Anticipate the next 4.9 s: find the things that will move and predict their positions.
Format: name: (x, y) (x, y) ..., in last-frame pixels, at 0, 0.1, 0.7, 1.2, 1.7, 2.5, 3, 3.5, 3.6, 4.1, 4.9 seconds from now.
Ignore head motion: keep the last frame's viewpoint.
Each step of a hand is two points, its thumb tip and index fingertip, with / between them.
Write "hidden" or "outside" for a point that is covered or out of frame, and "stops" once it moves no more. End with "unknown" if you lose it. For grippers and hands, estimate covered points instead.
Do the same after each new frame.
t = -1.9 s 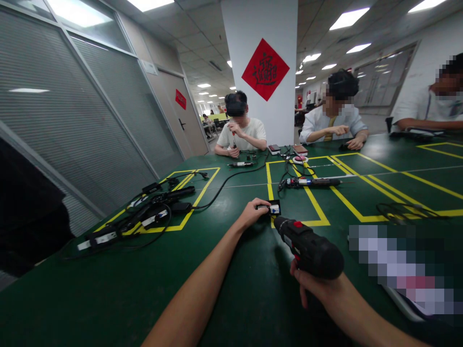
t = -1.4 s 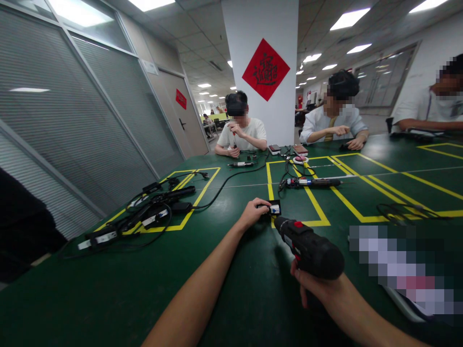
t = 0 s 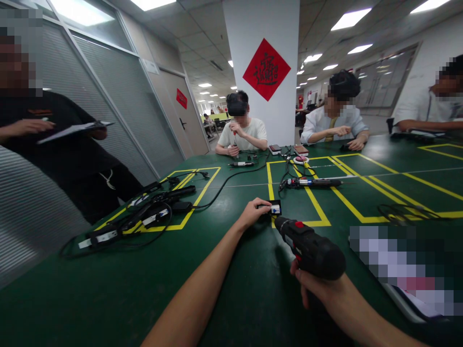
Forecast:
right hand: (298, 271)/(294, 269) (298, 270)/(294, 270) (297, 268)/(296, 273) (296, 267)/(293, 265) (296, 268)/(295, 270) (296, 266)/(292, 266) (296, 269)/(291, 266) (296, 270)/(294, 272) (297, 269)/(294, 272) (296, 267)/(292, 271) (295, 266)/(295, 281)

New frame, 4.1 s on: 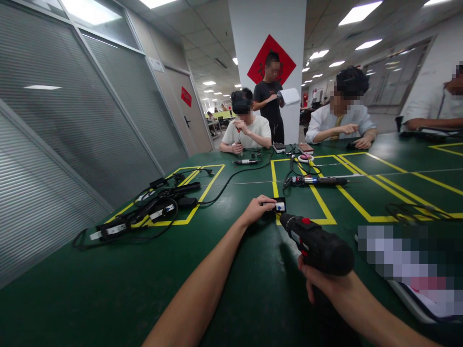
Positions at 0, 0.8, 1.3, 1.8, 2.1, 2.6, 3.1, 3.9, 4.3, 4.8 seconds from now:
right hand: (304, 262)/(299, 266) (303, 261)/(302, 276) (303, 262)/(301, 274) (303, 261)/(302, 277) (303, 263)/(303, 275) (303, 263)/(300, 270) (303, 262)/(301, 268) (303, 263)/(302, 270) (303, 264)/(302, 272) (303, 261)/(301, 274)

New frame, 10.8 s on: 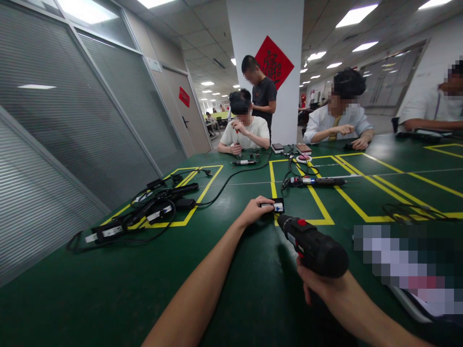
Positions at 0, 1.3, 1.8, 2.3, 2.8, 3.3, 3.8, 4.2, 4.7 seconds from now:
right hand: (301, 267)/(300, 273) (301, 265)/(299, 270) (298, 267)/(294, 267) (305, 270)/(301, 264) (305, 267)/(301, 264) (307, 270)/(302, 267) stops

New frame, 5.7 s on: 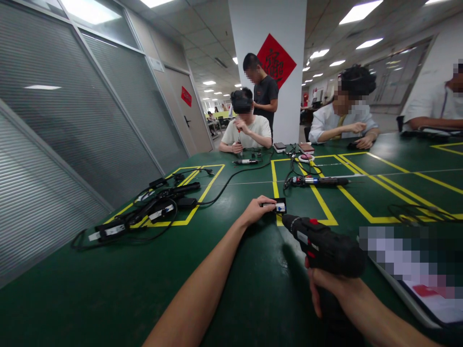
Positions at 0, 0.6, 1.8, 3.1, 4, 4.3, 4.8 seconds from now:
right hand: (314, 271)/(306, 278) (310, 272)/(299, 262) (312, 270)/(301, 260) (313, 265)/(306, 264) (313, 267)/(306, 267) stops

